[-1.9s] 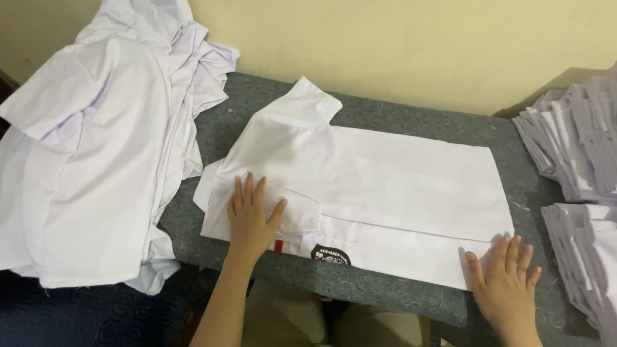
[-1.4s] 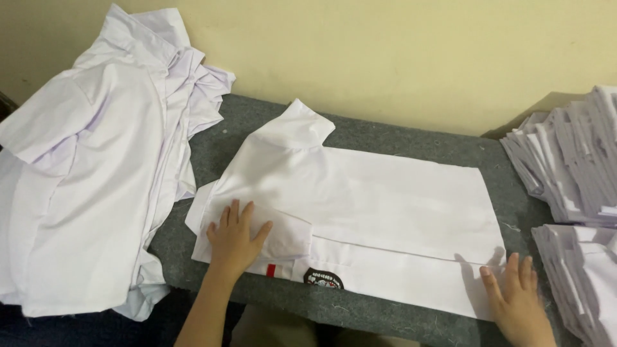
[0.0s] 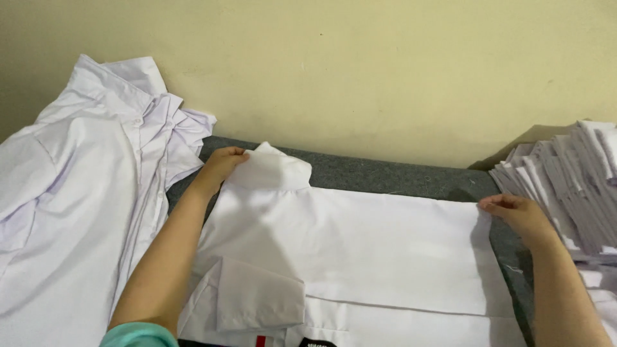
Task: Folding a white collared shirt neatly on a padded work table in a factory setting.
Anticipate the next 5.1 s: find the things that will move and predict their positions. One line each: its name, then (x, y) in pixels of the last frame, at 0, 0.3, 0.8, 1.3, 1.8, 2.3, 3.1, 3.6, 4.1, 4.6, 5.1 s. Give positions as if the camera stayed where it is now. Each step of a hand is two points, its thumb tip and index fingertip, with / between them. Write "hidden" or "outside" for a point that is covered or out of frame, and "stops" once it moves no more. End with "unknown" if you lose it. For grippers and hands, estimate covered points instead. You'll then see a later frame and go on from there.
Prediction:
white collared shirt with black badge and red patch: (351, 270) (349, 289) (353, 294) (355, 295) (347, 306) (353, 296) (352, 294) (353, 289) (349, 290) (352, 291) (354, 293)
left hand: (248, 155)/(251, 157) (218, 208)/(221, 208) (242, 242)/(227, 234) (254, 229)/(251, 224) (222, 277)/(224, 283) (220, 233)/(209, 238) (218, 220)/(208, 211) (218, 207)/(214, 198) (219, 227)/(216, 200) (221, 225)/(216, 203) (222, 226)/(218, 204)
right hand: (482, 205)/(482, 207) (508, 258)/(504, 258) (498, 267)/(501, 265) (492, 273)/(502, 262) (468, 266)/(478, 252) (306, 297)/(301, 274) (331, 300)/(325, 282) (477, 248)/(500, 258) (482, 244)/(489, 256) (488, 254)/(492, 254) (490, 254)/(495, 254)

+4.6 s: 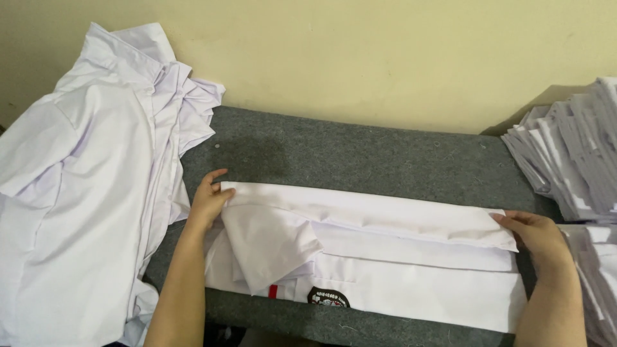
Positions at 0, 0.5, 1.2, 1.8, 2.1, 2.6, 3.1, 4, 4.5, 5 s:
left hand: (232, 191)/(227, 171) (233, 192)/(228, 171) (235, 200)/(223, 172) (215, 184)/(219, 179) (222, 187)/(223, 175) (225, 188)/(231, 182) (222, 186)/(223, 182) (234, 204)/(237, 184) (236, 206)/(236, 182) (225, 182)/(228, 185)
right hand: (494, 217)/(498, 217) (497, 218)/(503, 217) (501, 216)/(505, 217) (510, 208)/(511, 227) (499, 213)/(506, 219) (499, 212)/(508, 213) (499, 215)/(509, 211) (499, 218)/(506, 216) (500, 218)/(504, 217) (496, 214)/(501, 216)

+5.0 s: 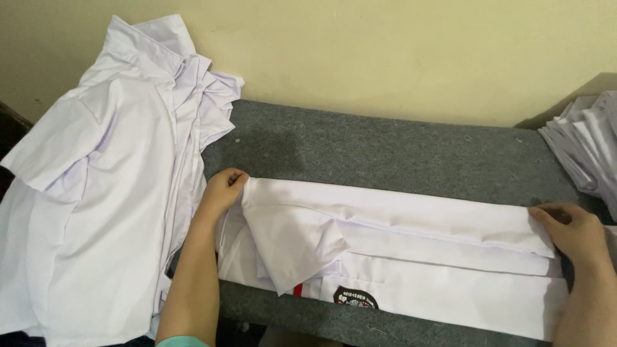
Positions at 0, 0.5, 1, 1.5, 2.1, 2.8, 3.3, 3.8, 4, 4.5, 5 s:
left hand: (245, 176)/(248, 179) (245, 176)/(243, 165) (250, 177)/(245, 167) (250, 178)/(250, 174) (250, 180)/(256, 175) (248, 181)/(254, 174) (241, 178)/(250, 170) (259, 290)/(288, 266) (272, 280)/(288, 262) (270, 220)/(268, 226) (275, 220)/(265, 224)
right hand: (533, 211)/(538, 214) (539, 208)/(543, 210) (533, 210)/(539, 207) (530, 211)/(536, 209) (326, 277)/(314, 256) (318, 285)/(309, 271) (355, 305)/(347, 291) (353, 270)/(334, 251) (346, 255)/(328, 243) (339, 219)/(337, 221) (334, 223)/(341, 226)

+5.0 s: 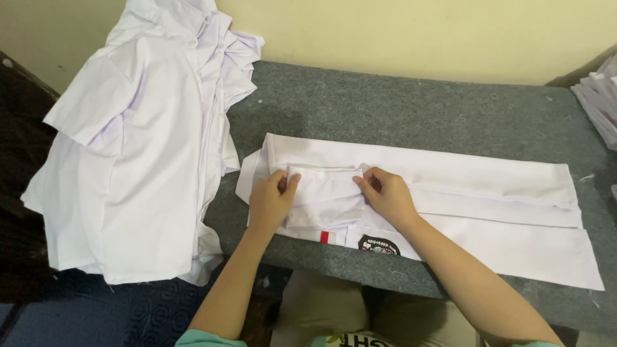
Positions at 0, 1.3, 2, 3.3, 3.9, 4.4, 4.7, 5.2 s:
left hand: (301, 178)/(291, 183) (335, 211)/(321, 178) (321, 186)/(308, 166) (275, 140)/(263, 139) (260, 158)/(250, 170) (254, 189)/(248, 173) (269, 141)/(263, 118) (361, 135)/(365, 109)
right hand: (359, 182)/(364, 185) (349, 216)/(354, 184) (572, 201)/(583, 198) (516, 193)/(536, 170) (554, 191)/(581, 194) (553, 196)/(569, 210) (573, 227)/(582, 235) (594, 250)/(607, 248)

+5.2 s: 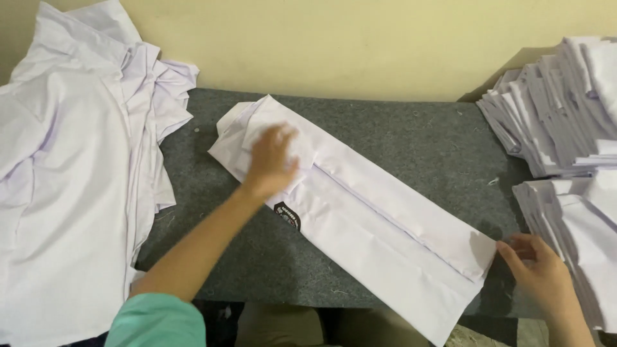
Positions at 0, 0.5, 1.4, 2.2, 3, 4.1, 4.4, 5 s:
white collared shirt with black badge and red patch: (349, 204) (350, 205) (307, 241) (305, 218) (325, 196) (319, 215) stops
left hand: (296, 156)/(295, 131) (393, 309)/(422, 292) outside (247, 151)/(230, 151) (279, 101)/(277, 101) (309, 272)/(303, 276) (316, 285)/(304, 283) (265, 303)/(238, 330)
right hand: (500, 243)/(510, 240) (447, 223)/(453, 230) outside/(367, 339) (317, 146)/(325, 140) (362, 116)/(365, 119) (335, 270)/(343, 274) (329, 279)/(337, 280) (369, 295)/(367, 274)

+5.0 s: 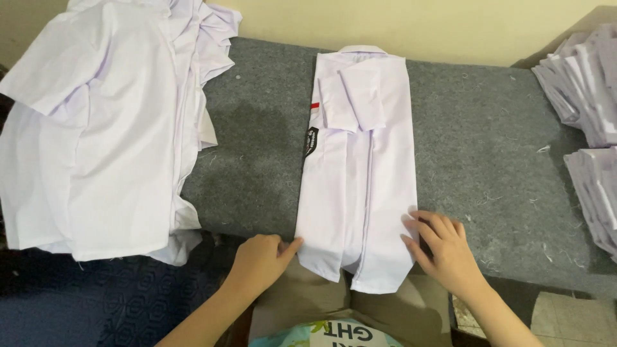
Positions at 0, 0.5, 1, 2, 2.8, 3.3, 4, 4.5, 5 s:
white collared shirt with black badge and red patch: (360, 162) (356, 163) (360, 163) (364, 154) (363, 147) (363, 144) stops
left hand: (301, 243)/(274, 263) (309, 247)/(282, 259) (274, 243)/(304, 243) (320, 194)/(311, 212) (318, 191)/(320, 198) (325, 202)/(321, 208) (333, 194)/(317, 163) (334, 194)/(334, 170) (357, 187)/(358, 167)
right hand: (406, 242)/(406, 223) (417, 278)/(387, 233) (411, 253)/(389, 240) (412, 214)/(407, 238) (405, 212)/(405, 195) (406, 214)/(407, 192) (411, 215)/(436, 172) (405, 217)/(407, 186) (387, 240)/(386, 212)

